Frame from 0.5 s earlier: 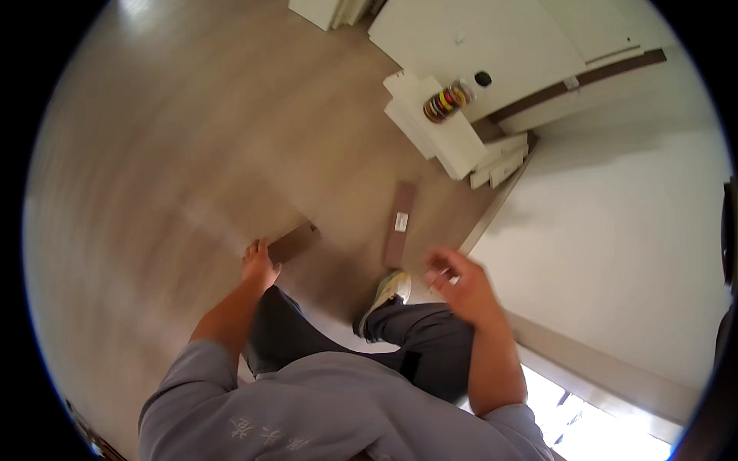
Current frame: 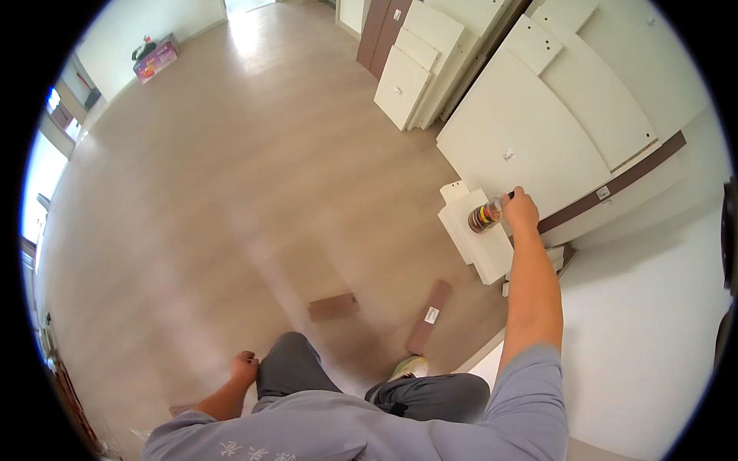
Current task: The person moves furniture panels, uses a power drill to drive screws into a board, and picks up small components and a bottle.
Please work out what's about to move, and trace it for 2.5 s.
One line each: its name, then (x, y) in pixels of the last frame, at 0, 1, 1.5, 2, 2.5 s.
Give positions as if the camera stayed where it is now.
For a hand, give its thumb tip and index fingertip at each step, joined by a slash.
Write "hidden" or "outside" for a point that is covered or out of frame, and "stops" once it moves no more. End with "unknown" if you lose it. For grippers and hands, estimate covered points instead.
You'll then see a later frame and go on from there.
clear plastic bottle of amber drink: (487, 216) (295, 407) (288, 453) hidden hidden
black bottle cap: (512, 196) (336, 427) (404, 361) hidden hidden
left hand: (255, 360)/(253, 357) (292, 421)/(328, 395) outside unknown
right hand: (501, 193)/(515, 193) (343, 418)/(331, 407) (396, 353)/(399, 341) (369, 314)/(368, 293) (363, 311)/(360, 288)

